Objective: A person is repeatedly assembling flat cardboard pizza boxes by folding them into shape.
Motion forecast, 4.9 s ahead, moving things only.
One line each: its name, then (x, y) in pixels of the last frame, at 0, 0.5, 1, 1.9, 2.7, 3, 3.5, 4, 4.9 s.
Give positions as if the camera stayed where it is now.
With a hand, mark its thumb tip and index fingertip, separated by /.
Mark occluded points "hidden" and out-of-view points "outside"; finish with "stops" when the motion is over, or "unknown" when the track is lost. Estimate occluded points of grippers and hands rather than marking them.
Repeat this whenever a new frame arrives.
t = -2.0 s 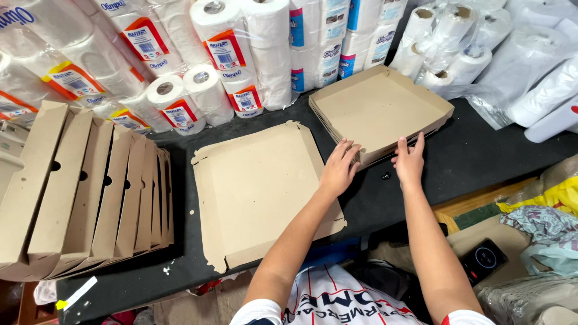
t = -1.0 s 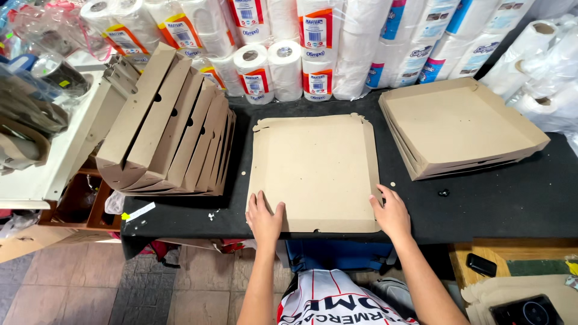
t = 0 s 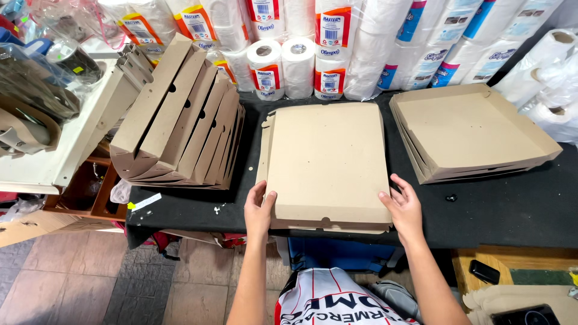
brown cardboard pizza box: (329, 164) (328, 168) (330, 171) (327, 173) (330, 173) (328, 172) (334, 156) (341, 120) (328, 160)
left hand: (277, 194)/(265, 182) (276, 190)/(266, 181) (278, 195)/(267, 185) (284, 200)/(271, 188) (290, 198)/(270, 186) (290, 198)/(273, 186) (290, 191)/(276, 173) (280, 167)/(258, 141) (301, 223)/(303, 201)
right hand: (379, 195)/(392, 178) (383, 191)/(388, 179) (383, 195)/(390, 186) (381, 199)/(390, 190) (381, 204)/(395, 191) (379, 206)/(388, 190) (388, 193)/(395, 178) (395, 162)/(415, 138) (383, 217)/(378, 201)

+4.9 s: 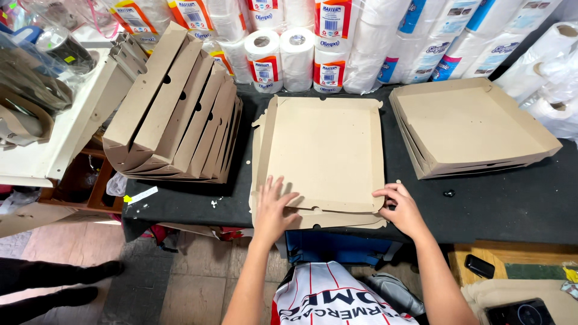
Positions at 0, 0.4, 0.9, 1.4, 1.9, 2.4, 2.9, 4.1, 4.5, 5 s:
left hand: (297, 217)/(299, 195) (340, 205)/(338, 205) (342, 196)/(338, 199) (328, 198)/(326, 199) (288, 213)/(291, 205) (311, 210)/(312, 205) (323, 212)/(321, 208) (335, 210)/(337, 210) (287, 194)/(292, 186) (281, 208)/(285, 207)
right hand: (379, 211)/(374, 195) (377, 210)/(378, 202) (366, 199)/(374, 190) (378, 192)/(384, 179) (377, 182)/(394, 168) (317, 215)/(321, 201) (326, 215)/(333, 212) (340, 211)/(344, 206) (363, 202)/(369, 213) (378, 186)/(388, 173)

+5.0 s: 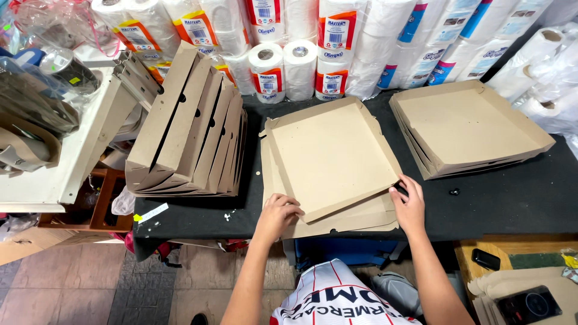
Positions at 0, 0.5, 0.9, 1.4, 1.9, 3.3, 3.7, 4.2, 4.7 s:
brown cardboard pizza box: (332, 158) (340, 151) (344, 149) (347, 147) (346, 146) (341, 158) (338, 165) (328, 156) (332, 156)
left hand: (296, 217)/(300, 215) (336, 214)/(337, 211) (335, 212)/(338, 205) (338, 205)/(341, 205) (339, 207)/(341, 206) (296, 204)/(306, 198) (278, 205)/(289, 200) (303, 215)/(305, 212) (320, 217)/(315, 208)
right hand: (392, 189)/(400, 175) (341, 220)/(343, 208) (343, 215)/(347, 206) (346, 209)/(348, 202) (345, 210)/(344, 205) (368, 209)/(372, 217) (381, 210)/(386, 216) (355, 210)/(358, 197) (324, 220)/(327, 221)

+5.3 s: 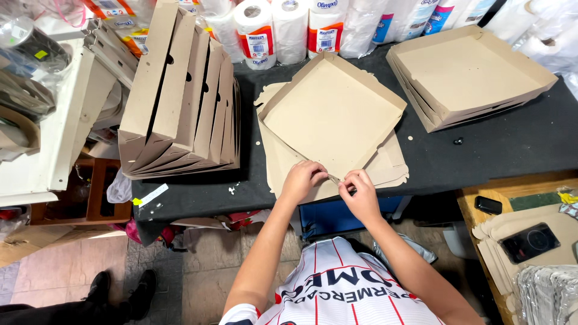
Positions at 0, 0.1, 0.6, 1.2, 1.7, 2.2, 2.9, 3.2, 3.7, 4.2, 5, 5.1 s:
brown cardboard pizza box: (332, 116) (332, 115) (333, 113) (333, 111) (334, 119) (377, 107) (499, 75) (494, 68) (486, 64) (480, 66) stops
brown cardboard pizza box: (282, 161) (282, 161) (282, 161) (282, 161) (282, 161) (282, 161) (282, 161) (282, 161) (282, 161) (282, 161) (325, 144) (325, 140)
left hand: (328, 174)/(325, 173) (330, 173)/(327, 172) (331, 173)/(330, 173) (332, 173)/(333, 172) (285, 155)/(270, 138) (310, 150)/(289, 129) (448, 109)/(435, 88) (442, 101)/(426, 90) (437, 117)/(426, 101) (354, 149)/(347, 134) (279, 173)/(267, 162) (276, 172)/(265, 159)
right hand: (340, 183)/(345, 186) (338, 182)/(345, 183) (338, 179)/(341, 174) (336, 176)/(334, 172) (348, 185)/(348, 181) (392, 184)/(389, 182) (466, 129)/(472, 121) (456, 118)/(460, 108) (440, 112)/(445, 95) (396, 143)/(399, 133) (370, 152)/(378, 139) (372, 151)/(379, 137)

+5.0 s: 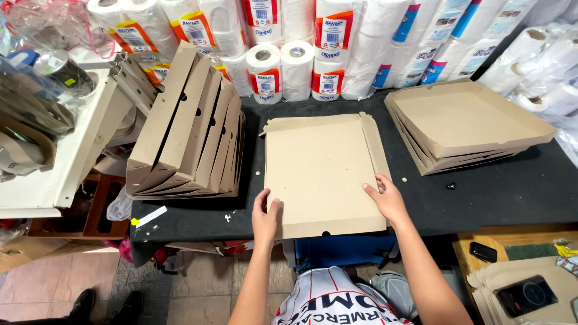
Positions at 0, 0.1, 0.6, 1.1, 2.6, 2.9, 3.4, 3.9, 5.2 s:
brown cardboard pizza box: (323, 176) (324, 172) (335, 144) (332, 167) (329, 161) (330, 161) (331, 160) (337, 159) (341, 157)
left hand: (277, 200)/(267, 188) (275, 199)/(265, 186) (283, 184)/(249, 155) (294, 214)/(273, 193) (322, 209)/(319, 210) (313, 219)/(314, 210) (314, 226)/(315, 224) (341, 224)/(343, 227) (345, 220)/(350, 220)
right hand: (365, 187)/(374, 175) (367, 186)/(375, 173) (389, 169)/(407, 150) (387, 204)/(390, 169) (388, 202)/(393, 192) (395, 198)/(398, 192) (366, 200)/(381, 185) (345, 222)/(348, 219) (352, 220)/(354, 216)

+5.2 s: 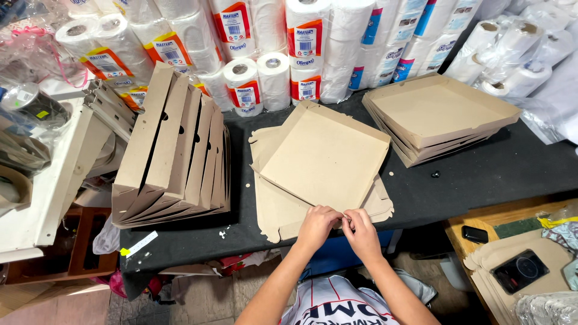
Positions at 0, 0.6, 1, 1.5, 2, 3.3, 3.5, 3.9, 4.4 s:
brown cardboard pizza box: (325, 159) (320, 160) (324, 165) (327, 165) (326, 167) (316, 163) (316, 163) (315, 160) (313, 159)
left hand: (337, 219)/(342, 219) (339, 220)/(346, 217) (323, 220)/(332, 210) (290, 217)/(294, 215) (301, 225)/(305, 222) (341, 220)/(341, 222) (341, 218)/(341, 221) (341, 218)/(343, 218) (334, 218)/(339, 216)
right hand: (344, 218)/(345, 214) (349, 215)/(347, 208) (367, 209)/(362, 205) (389, 195)/(388, 190) (367, 201)/(371, 192) (347, 222)/(349, 220) (351, 220)/(352, 223) (341, 218)/(346, 214) (339, 216)/(342, 214)

